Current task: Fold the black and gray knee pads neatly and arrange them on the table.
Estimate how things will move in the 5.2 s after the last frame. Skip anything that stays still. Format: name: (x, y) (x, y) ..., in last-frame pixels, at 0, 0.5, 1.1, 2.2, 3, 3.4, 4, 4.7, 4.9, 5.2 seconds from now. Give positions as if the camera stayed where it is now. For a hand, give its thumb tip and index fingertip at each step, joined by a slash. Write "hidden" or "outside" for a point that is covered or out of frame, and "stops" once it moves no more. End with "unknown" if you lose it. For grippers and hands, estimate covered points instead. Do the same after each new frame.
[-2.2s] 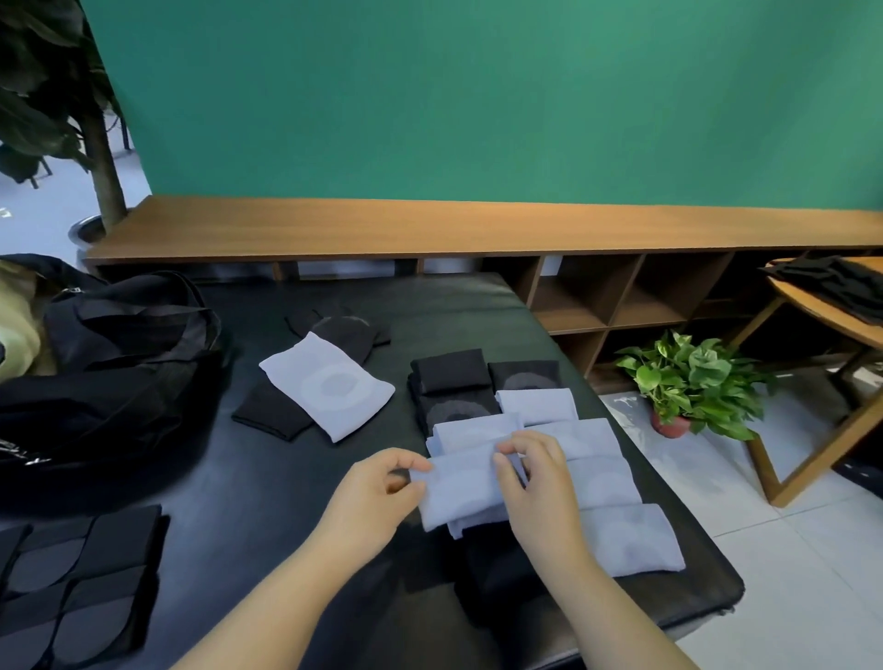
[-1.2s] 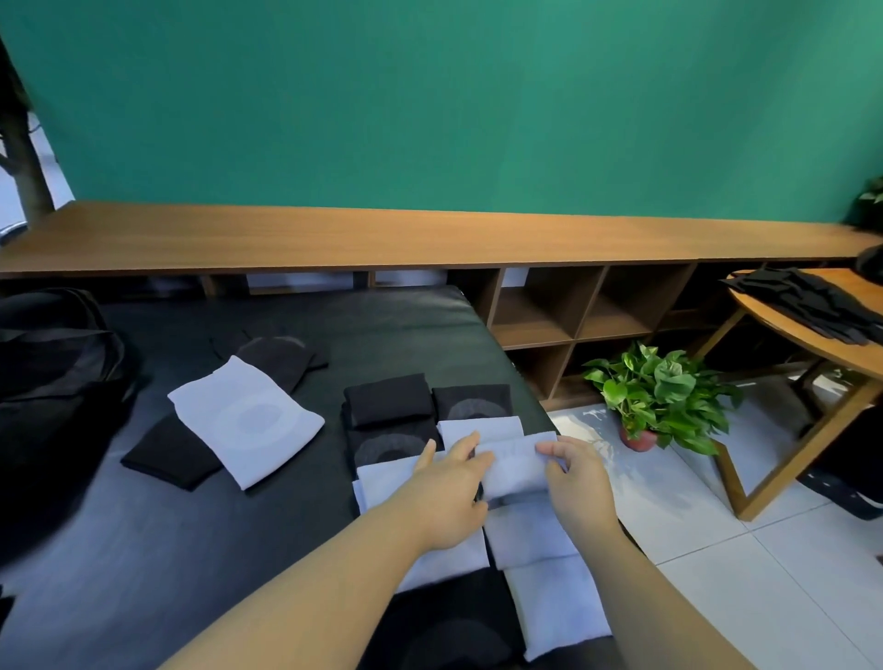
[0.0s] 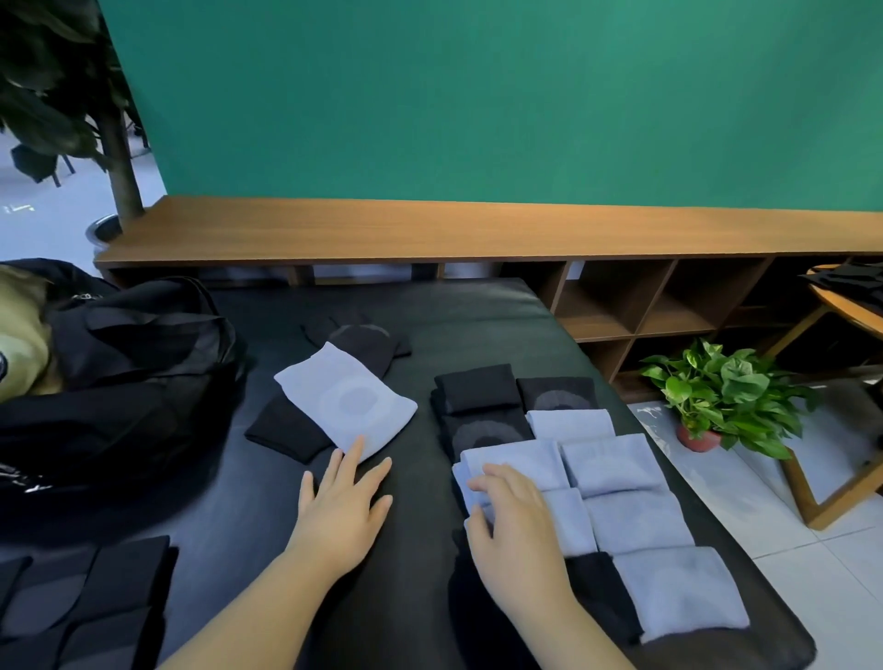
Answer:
gray knee pad: (346, 398) (346, 398) (349, 479) (345, 491) (338, 509) (339, 511) (345, 554) (350, 548) (352, 542) (353, 540)
left hand: (387, 486)/(385, 448) (377, 489)/(364, 446) (311, 590)/(312, 557) (303, 585)/(308, 548) (319, 624)/(340, 584) outside/(299, 545) outside (295, 667)/(289, 615) (294, 631)/(289, 580) (284, 616)/(280, 604)
right hand: (475, 498)/(466, 471) (450, 518)/(436, 497) (384, 574)/(385, 511) (387, 581)/(385, 523) (347, 666)/(346, 560) (356, 664)/(361, 602) outside/(360, 662) (385, 634)/(376, 624) (389, 605)/(384, 620) (386, 578)/(389, 583)

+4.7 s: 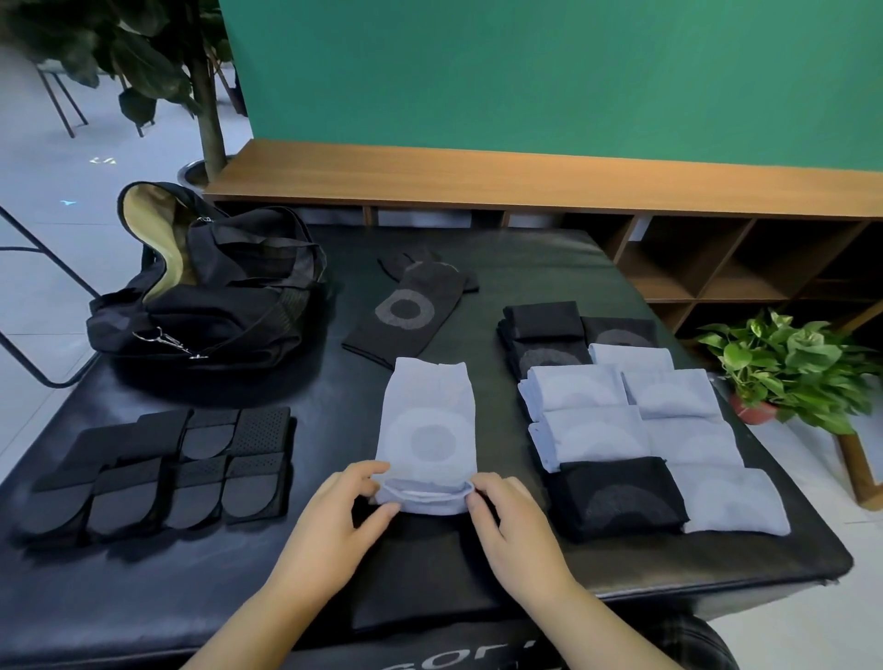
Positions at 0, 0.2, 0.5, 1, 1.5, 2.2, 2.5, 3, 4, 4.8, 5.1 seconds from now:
gray knee pad: (428, 439) (429, 436) (429, 434) (428, 434) (438, 445) (436, 443) (436, 451) (433, 461) (431, 450) (432, 437) (430, 438)
left hand: (396, 505)/(393, 466) (394, 482)/(388, 446) (385, 471)/(382, 462) (402, 504)/(415, 492) (403, 501)/(384, 466) (381, 490)/(374, 452) (398, 491)/(374, 436) (412, 506)/(399, 459) (409, 514)/(411, 478) (384, 452)/(384, 444) (372, 486)/(387, 458)
right hand: (467, 491)/(457, 487) (469, 473)/(464, 485) (466, 454)/(466, 462) (470, 490)/(448, 476) (460, 509)/(447, 473) (459, 518)/(445, 507) (456, 514)/(440, 484) (476, 505)/(457, 484) (467, 506)/(457, 495) (470, 452)/(480, 471) (476, 486)/(469, 467)

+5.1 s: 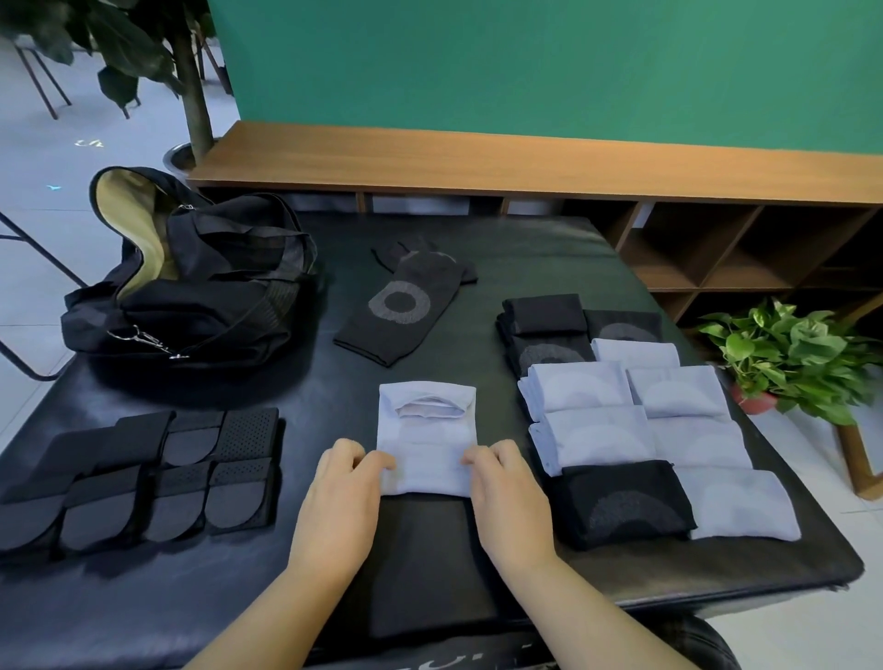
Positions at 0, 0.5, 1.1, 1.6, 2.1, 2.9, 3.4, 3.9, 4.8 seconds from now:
gray knee pad: (426, 439) (426, 435) (424, 479) (423, 485) (423, 486) (423, 453) (421, 466) (434, 452) (698, 424)
left hand: (365, 490)/(380, 461) (394, 488)/(397, 476) (385, 526)/(382, 531) (391, 544)/(393, 517) (389, 535)/(400, 460) (375, 434)/(343, 398) (370, 454)/(382, 415) (382, 436)/(404, 433) (661, 397)/(690, 393)
right hand: (474, 489)/(467, 470) (463, 493)/(459, 464) (465, 517)/(461, 509) (465, 540)/(461, 527) (470, 540)/(457, 515) (458, 428)/(473, 441) (453, 445)/(465, 412) (467, 448)/(485, 444) (766, 411)/(788, 414)

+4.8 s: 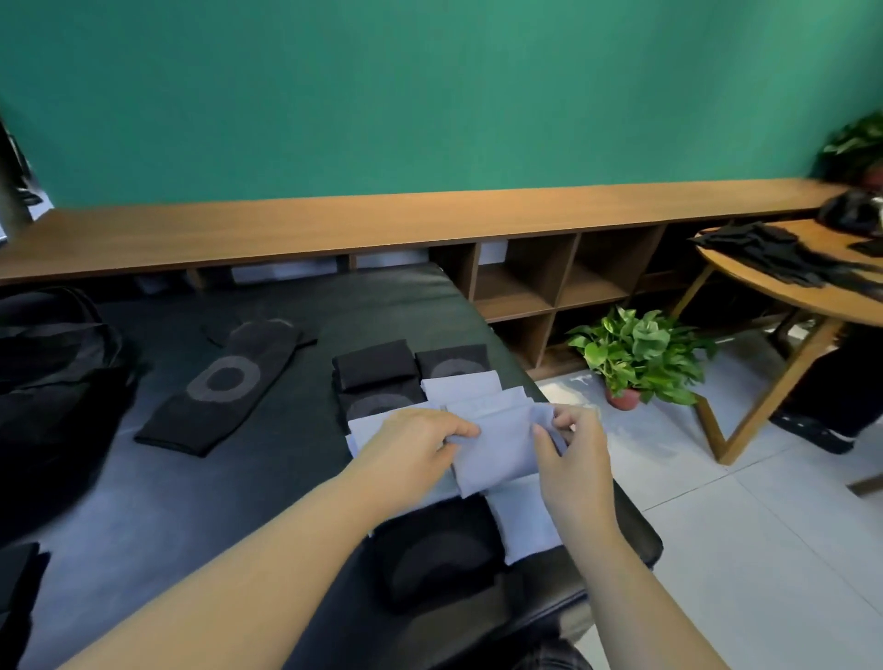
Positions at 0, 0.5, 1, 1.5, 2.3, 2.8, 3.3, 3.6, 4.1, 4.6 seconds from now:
gray knee pad: (502, 448) (517, 463) (508, 458) (526, 458) stops
black knee pad with gray ring: (223, 383) (223, 383) (223, 383) (223, 383) (223, 383) (223, 383) (223, 383) (222, 381) (223, 429) (227, 494)
left hand: (448, 433)/(478, 422) (476, 457)/(490, 463) (494, 483)/(502, 477) (369, 482)/(390, 463) (211, 522)/(205, 473) (233, 467)/(227, 430) (228, 469)/(215, 433) (209, 471)/(205, 437) (213, 561)/(225, 517) (208, 588)/(241, 553)
right hand: (540, 424)/(550, 425) (554, 444)/(550, 431) (536, 463)/(533, 446) (456, 462)/(457, 429) (263, 528)/(260, 488) (262, 521)/(260, 489) (262, 518)/(257, 483) (264, 520)/(255, 488) (266, 526)/(261, 484) (271, 563)/(242, 558)

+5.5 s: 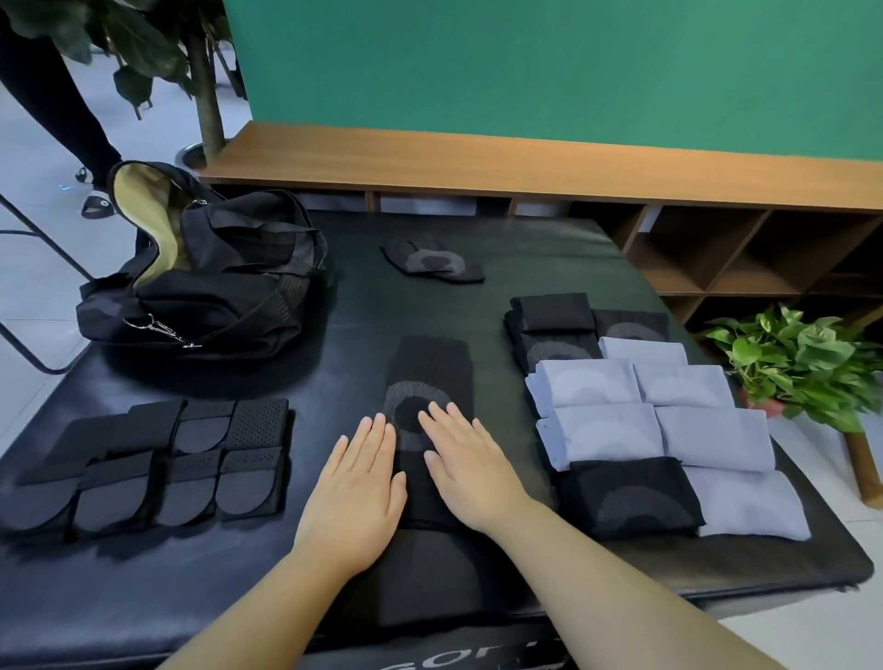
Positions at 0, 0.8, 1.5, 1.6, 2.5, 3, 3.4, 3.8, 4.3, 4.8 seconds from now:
left hand: (400, 471)/(381, 416) (400, 474)/(380, 445) (433, 530)/(427, 439) (431, 532)/(426, 444) (384, 458)/(385, 457) (402, 483)/(416, 469) (396, 461)/(369, 433) (407, 482)/(404, 459) (387, 467)/(379, 431) (429, 503)/(426, 462)
right hand: (427, 444)/(418, 404) (443, 459)/(434, 434) (463, 498)/(444, 485) (471, 490)/(451, 472) (471, 448)/(467, 451) (468, 455)/(454, 447) (442, 486)/(411, 465) (470, 451)/(465, 414) (457, 473)/(441, 464) (465, 464)/(460, 430)

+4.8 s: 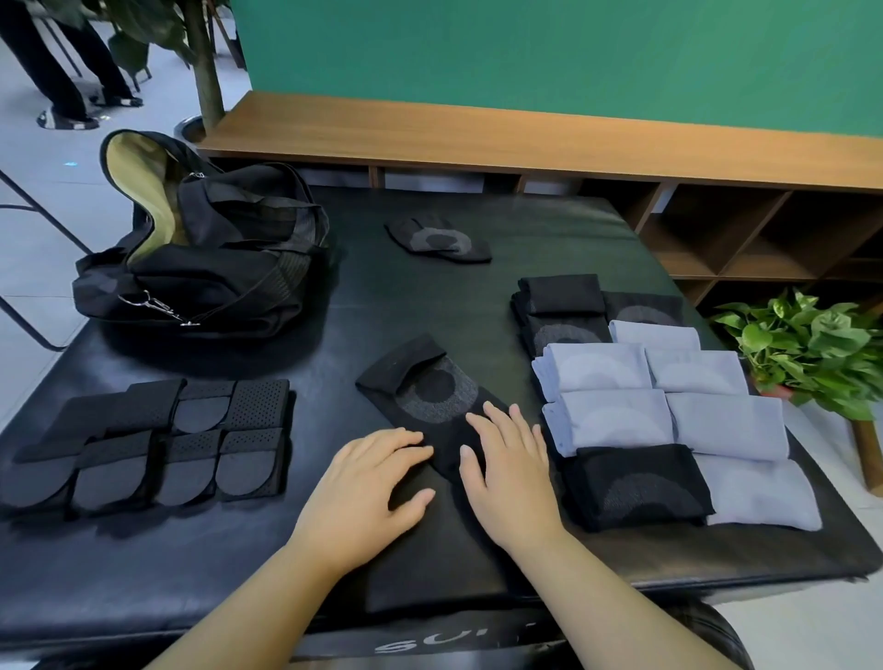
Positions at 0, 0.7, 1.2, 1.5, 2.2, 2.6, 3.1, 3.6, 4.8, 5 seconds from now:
black knee pad with gray ring: (441, 402) (427, 412) (430, 418) (430, 410) stops
left hand: (431, 487)/(429, 445) (415, 480)/(411, 464) (435, 514)/(431, 428) (399, 468)/(402, 422) (396, 421)/(384, 415) (400, 419)/(389, 416) (395, 425)/(409, 397) (401, 424)/(411, 381) (422, 444)/(411, 423) (414, 463)/(409, 429)
right hand: (469, 449)/(464, 413) (487, 489)/(452, 456) (476, 473)/(461, 460) (478, 459)/(471, 450) (471, 410)/(482, 426) (471, 407)/(484, 416) (456, 407)/(447, 378) (458, 410)/(450, 376) (458, 455)/(443, 420) (464, 448)/(446, 426)

